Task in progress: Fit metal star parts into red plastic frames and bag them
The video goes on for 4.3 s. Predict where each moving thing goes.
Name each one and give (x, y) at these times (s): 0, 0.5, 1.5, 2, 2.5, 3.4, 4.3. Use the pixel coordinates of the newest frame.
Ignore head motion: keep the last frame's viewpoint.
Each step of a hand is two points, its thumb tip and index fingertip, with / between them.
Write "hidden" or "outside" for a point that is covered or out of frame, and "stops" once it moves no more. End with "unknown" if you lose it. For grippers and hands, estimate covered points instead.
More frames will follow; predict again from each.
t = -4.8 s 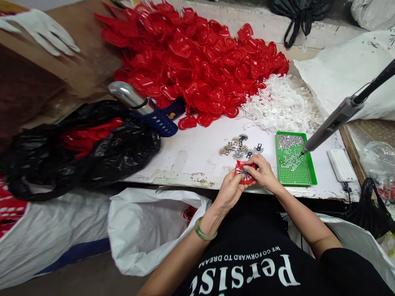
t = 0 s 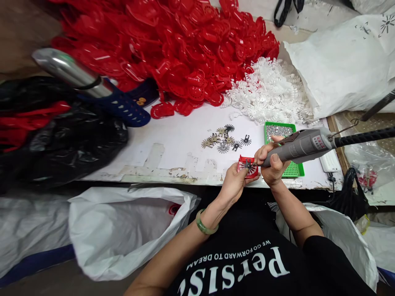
grey electric screwdriver: (299, 146) (295, 147) (334, 121) (347, 111) (301, 72) stops
red plastic frame: (248, 168) (248, 168) (159, 191) hidden hidden hidden hidden
metal star part: (249, 168) (248, 167) (156, 191) hidden hidden hidden hidden
red plastic frame: (162, 110) (162, 110) (162, 110) (162, 110) (166, 103) (200, 145) (205, 143)
white plastic fan insert: hidden hidden hidden hidden hidden (237, 160) (207, 149)
left hand: (253, 167)/(251, 164) (253, 168)/(250, 165) (149, 193)/(149, 189) (147, 150)/(154, 149) (181, 109)/(168, 105) (186, 136)/(201, 135) (197, 134)/(210, 129)
right hand: (272, 154)/(274, 137) (265, 157)/(267, 144) (291, 135)/(294, 123) (309, 123)/(313, 118) (281, 126)/(283, 119) (240, 161)/(234, 159) (208, 144)/(210, 140)

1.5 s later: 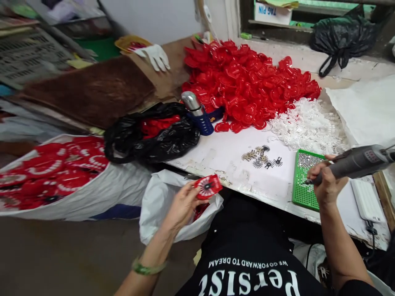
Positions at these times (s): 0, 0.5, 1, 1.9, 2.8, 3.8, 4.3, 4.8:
grey electric screwdriver: (357, 163) (373, 157) (335, 131) stops
red plastic frame: (222, 127) (222, 127) (226, 126) (242, 159) (249, 159) (250, 163) (254, 163) (242, 169)
white plastic fan insert: hidden hidden hidden (266, 179) (249, 164) (249, 167) (252, 167) (243, 171)
left hand: (204, 186)/(202, 184) (208, 156)/(211, 156) (233, 131)/(227, 127) (234, 151)/(245, 153) (245, 151)/(255, 150) (244, 151)/(256, 153) (256, 164)/(256, 160) (243, 168)/(245, 165)
right hand: (323, 167)/(326, 158) (341, 160)/(346, 156) (313, 158)/(316, 152) (269, 180)/(264, 178) (250, 160)/(252, 157) (251, 163)/(254, 166) (255, 164)/(257, 167) (280, 160)/(274, 156)

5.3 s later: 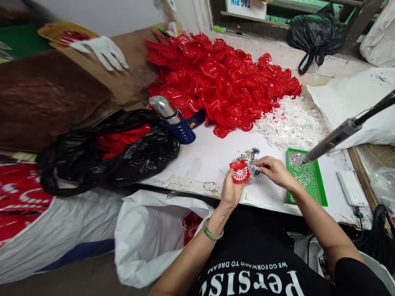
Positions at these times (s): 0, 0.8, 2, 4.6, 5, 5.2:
red plastic frame: (239, 171) (246, 179) (232, 177) (241, 178) (241, 178) (237, 179)
white plastic fan insert: (240, 174) (245, 182) (232, 179) (241, 181) (241, 181) (238, 182)
metal star part: (256, 172) (246, 178) (233, 177) (240, 179) stops
left hand: (232, 167)/(240, 163) (249, 181)/(249, 173) (236, 177)/(235, 175) (244, 182)/(244, 176) (242, 181)/(243, 176) (241, 180)/(241, 176)
right hand: (258, 168)/(256, 168) (238, 172)/(241, 173) (268, 155)/(265, 153) (269, 219)/(255, 200) unknown

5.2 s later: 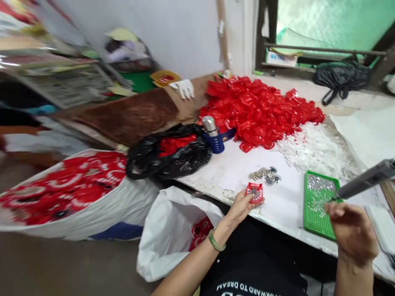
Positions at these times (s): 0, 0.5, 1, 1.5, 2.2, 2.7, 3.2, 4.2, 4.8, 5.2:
grey electric screwdriver: (365, 180) (368, 177) (350, 193) (344, 193) (377, 201) (355, 202) (352, 201) (346, 200) (391, 198) (383, 185)
red plastic frame: (255, 193) (277, 206) (289, 210) (288, 210) (290, 210) (294, 210) (294, 209) (295, 213) (224, 213) hidden
white plastic fan insert: (255, 196) (276, 208) (288, 212) (287, 212) (290, 212) (293, 212) (294, 212) hidden hidden hidden
metal star part: (255, 193) (277, 206) (289, 210) (288, 210) (290, 210) (294, 209) (294, 209) (295, 214) hidden hidden
left hand: (258, 194)/(258, 191) (281, 206)/(279, 204) (293, 212)/(290, 208) (292, 211)/(289, 208) (294, 210)/(291, 208) (300, 212)/(298, 208) (301, 213)/(299, 209) (303, 217)/(302, 216) (226, 211)/(220, 208) (216, 196)/(217, 197)
right hand: (365, 222)/(348, 207) (343, 181)/(352, 172) (331, 193)/(328, 184) (325, 194)/(321, 185) (345, 196)/(346, 182) (324, 202)/(320, 189) (322, 202)/(321, 187) (314, 214)/(305, 202) (353, 200)/(350, 186) (355, 184)/(357, 181)

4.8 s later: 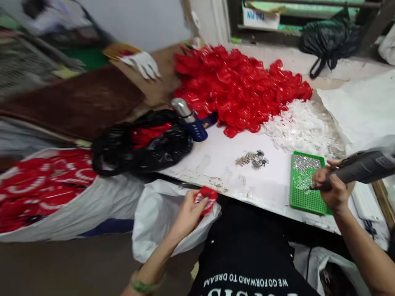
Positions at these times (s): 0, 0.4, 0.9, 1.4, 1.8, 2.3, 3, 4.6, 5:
grey electric screwdriver: (361, 169) (359, 157) (333, 131) stops
red plastic frame: (231, 132) (231, 132) (230, 132) (226, 146) (220, 161) (231, 162) (245, 161) (243, 176) (244, 170)
white plastic fan insert: hidden hidden hidden (276, 140) (264, 179) (266, 175) (244, 166) (243, 180) (244, 174)
left hand: (208, 196)/(203, 193) (198, 182)/(201, 183) (234, 132)/(231, 126) unknown
right hand: (328, 174)/(327, 161) (333, 159)/(336, 155) (300, 166)/(302, 157) (277, 139)/(275, 141) (270, 177)/(258, 174) (265, 175)/(270, 177) (248, 160)/(250, 162) (244, 175)/(245, 177) (246, 169)/(247, 172)

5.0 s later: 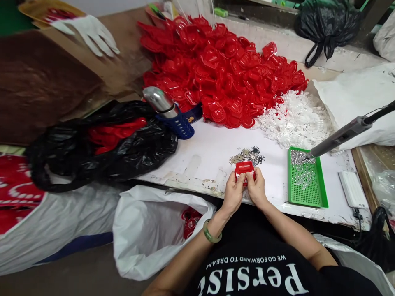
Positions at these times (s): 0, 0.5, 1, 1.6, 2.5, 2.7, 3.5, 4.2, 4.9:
grey electric screwdriver: (339, 136) (339, 136) (339, 136) (339, 136) (339, 136) (339, 136) (345, 150) (327, 167) (327, 169)
red plastic frame: (244, 172) (244, 173) (235, 175) (248, 173) (257, 178) (258, 179) (265, 189) (269, 192) (270, 190)
white plastic fan insert: (244, 177) (243, 177) (236, 178) (246, 175) (257, 181) (258, 181) (265, 191) (268, 194) (270, 192)
metal star part: (260, 159) (260, 159) (261, 160) (255, 172) (256, 177) (257, 178) (265, 189) (269, 192) (271, 190)
left hand: (244, 173)/(244, 169) (243, 175)/(242, 175) (237, 172)/(235, 170) (241, 163)/(251, 165) (262, 180)/(257, 173) (262, 179)/(258, 174) (269, 189)/(266, 187) (274, 193)/(271, 189) (275, 190)/(272, 187)
right hand: (247, 171)/(247, 173) (243, 173)/(244, 173) (261, 164)/(259, 160) (258, 164)/(253, 165) (257, 168)/(254, 172) (256, 169)/(253, 171) (320, 160)/(337, 144) (309, 167)/(305, 156) (307, 169)/(304, 160)

